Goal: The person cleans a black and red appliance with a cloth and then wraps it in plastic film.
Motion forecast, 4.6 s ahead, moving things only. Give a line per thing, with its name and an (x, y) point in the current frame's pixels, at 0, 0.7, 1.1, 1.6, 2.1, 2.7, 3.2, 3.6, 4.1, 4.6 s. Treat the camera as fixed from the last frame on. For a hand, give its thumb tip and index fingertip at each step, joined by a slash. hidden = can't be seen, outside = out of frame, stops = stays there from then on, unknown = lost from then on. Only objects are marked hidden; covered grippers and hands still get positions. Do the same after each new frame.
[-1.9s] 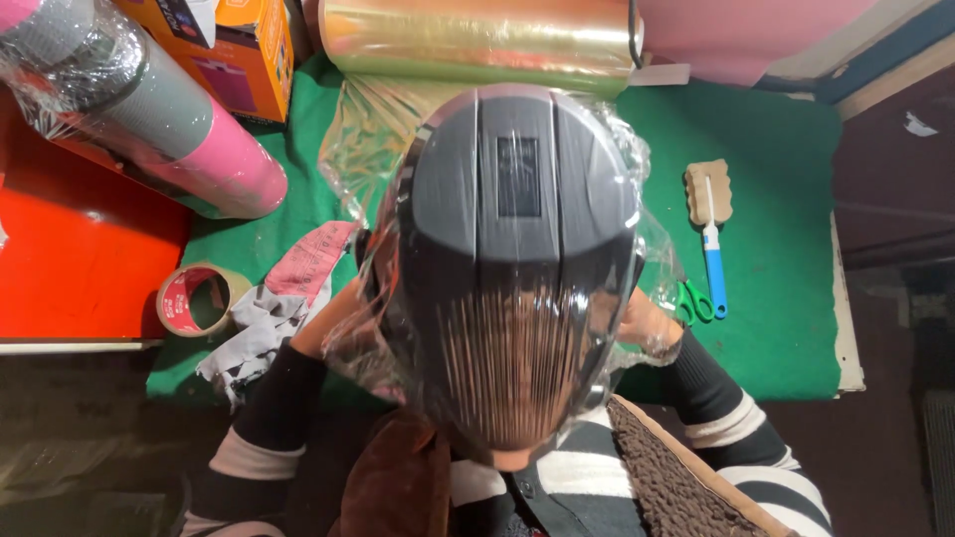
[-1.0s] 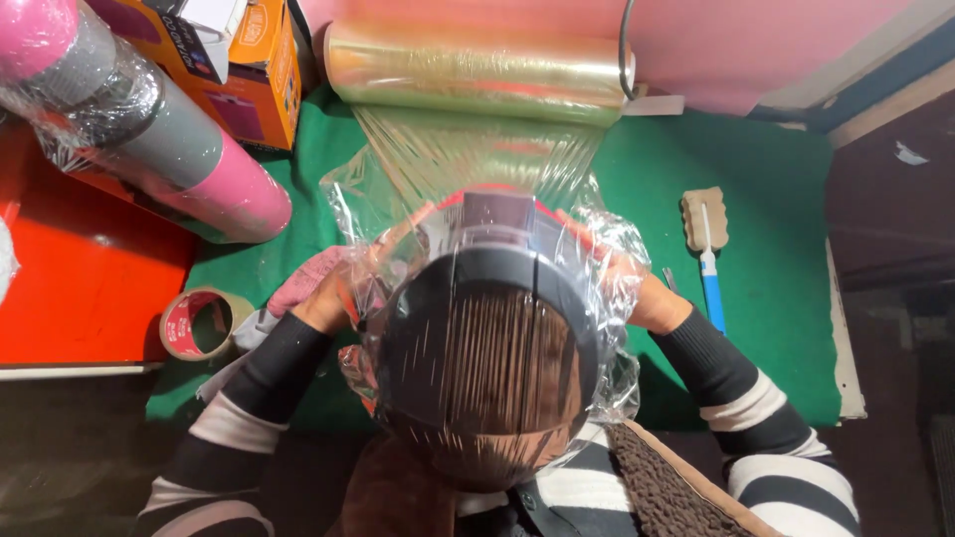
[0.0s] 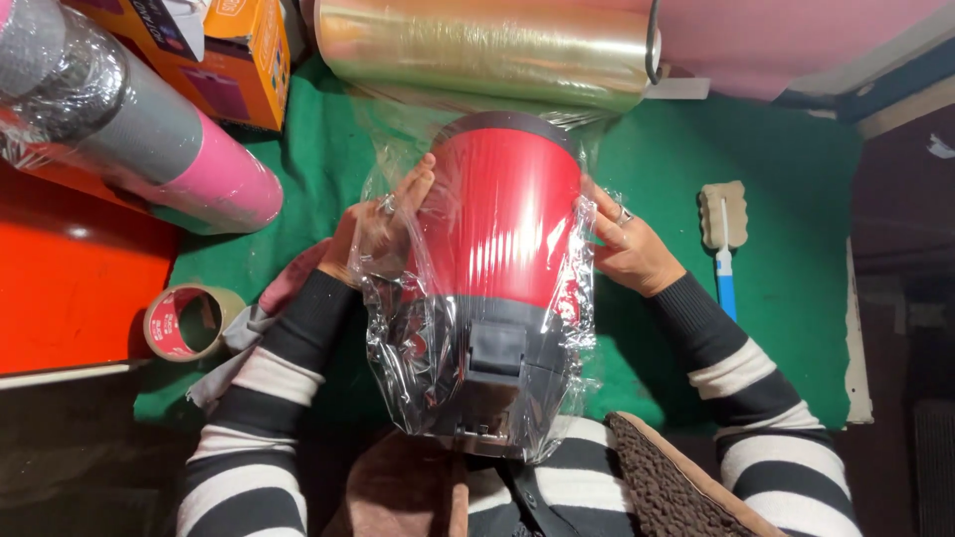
red and black thermos jug: (492, 276) (491, 260) (491, 260) (491, 260) (491, 260) (491, 260) (504, 263) (525, 278) (538, 282) (537, 287)
clear plastic film sheet: (475, 254) (473, 257) (463, 251) (464, 242) (454, 239) (463, 245) (475, 257) (505, 274) (523, 286) (519, 298)
left hand: (412, 218)/(424, 167) (391, 203)/(392, 186) (290, 187)/(276, 172) (380, 173)/(396, 172) (369, 162)/(371, 165) (396, 149)/(408, 153) (426, 177)/(429, 174) (434, 185)/(436, 181) (419, 228)/(421, 220) (461, 207)/(463, 196)
right hand: (583, 245)/(566, 213) (595, 215)/(605, 210) (623, 224)/(613, 219) (583, 180)/(581, 191) (600, 186)/(601, 201) (569, 192)/(572, 177) (583, 146)/(559, 144) (605, 162)/(590, 170) (617, 170)/(573, 167) (622, 180)/(567, 170)

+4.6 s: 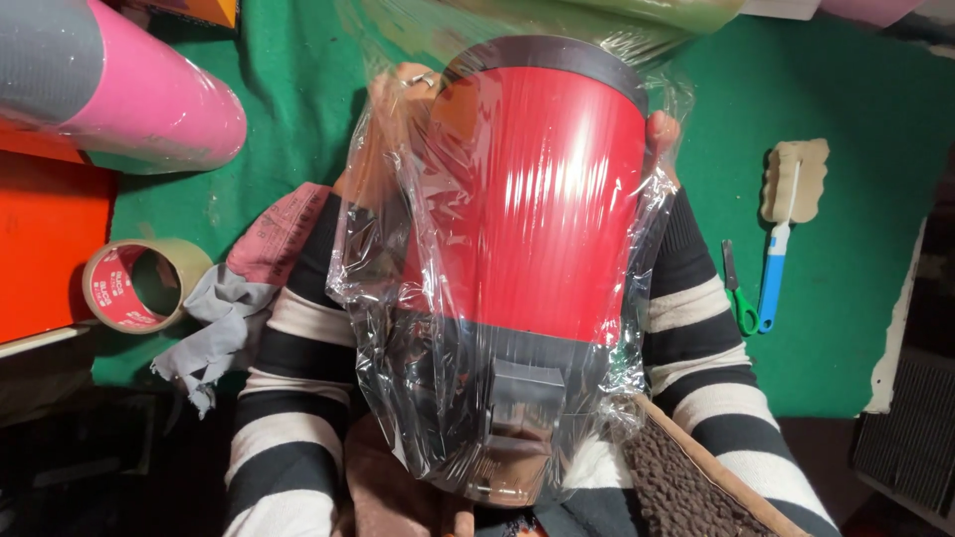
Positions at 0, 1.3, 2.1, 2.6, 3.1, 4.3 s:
red and black thermos jug: (525, 261) (479, 261) (490, 272) (499, 302) (503, 273) (536, 268)
clear plastic film sheet: (504, 246) (433, 228) (441, 236) (445, 256) (470, 240) (482, 195)
left hand: (435, 122)/(439, 106) (501, 63)/(505, 62) (392, 44)/(454, 77) (376, 66)/(419, 97) (384, 64)/(403, 114) (287, 26)/(376, 98)
right hand: (649, 109)/(578, 83) (548, 103)/(536, 71) (580, 156)/(588, 134) (586, 180)/(589, 145) (654, 145)/(664, 120) (681, 71)/(630, 135)

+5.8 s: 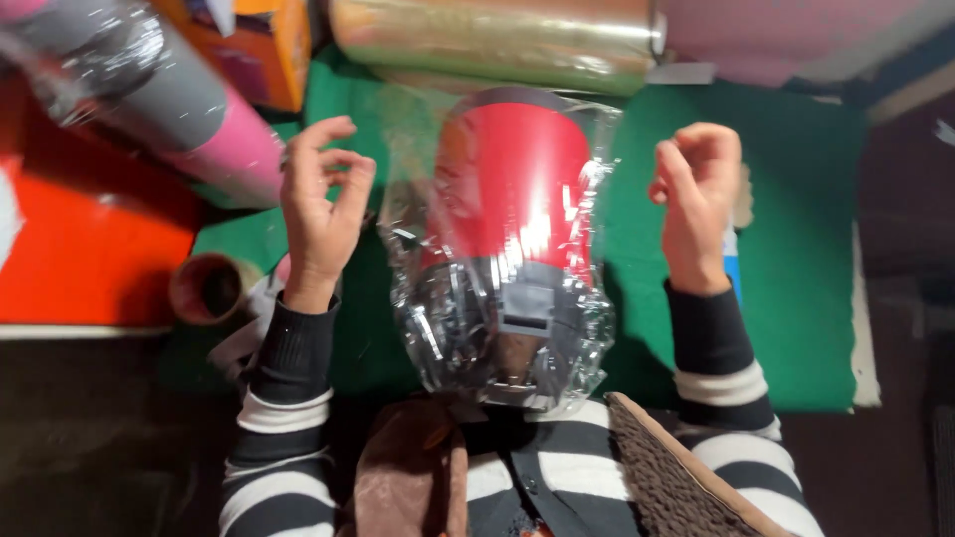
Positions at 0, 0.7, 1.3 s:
red and black thermos jug: (512, 246) (483, 254) (470, 251)
clear plastic film sheet: (497, 239) (469, 238) (451, 246)
left hand: (357, 155)/(326, 122) (406, 248)/(399, 275) (343, 326)/(340, 349)
right hand: (665, 147)/(685, 139) (529, 352)/(489, 246) (516, 342)/(481, 249)

